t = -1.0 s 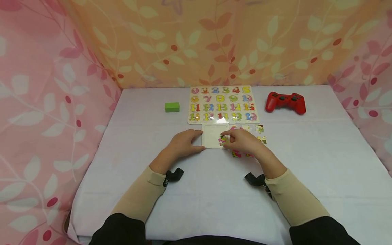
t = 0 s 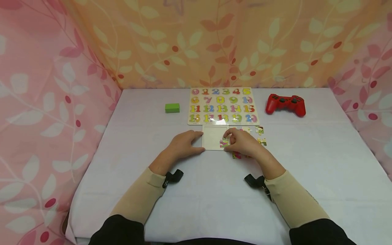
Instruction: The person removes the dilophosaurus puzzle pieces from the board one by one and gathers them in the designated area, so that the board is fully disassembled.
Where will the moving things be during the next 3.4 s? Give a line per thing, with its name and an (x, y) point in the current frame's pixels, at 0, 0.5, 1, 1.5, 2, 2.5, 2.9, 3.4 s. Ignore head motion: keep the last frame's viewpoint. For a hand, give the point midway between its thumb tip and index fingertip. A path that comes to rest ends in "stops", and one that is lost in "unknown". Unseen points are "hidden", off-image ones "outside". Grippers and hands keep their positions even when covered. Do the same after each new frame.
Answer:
green and pink jigsaw puzzle piece: (225, 143) (224, 142) (223, 141) (227, 134) (243, 128) (261, 130) (268, 143) (264, 152)
right hand: (224, 144) (223, 144) (222, 143) (228, 136) (246, 128) (264, 130) (271, 143) (265, 153)

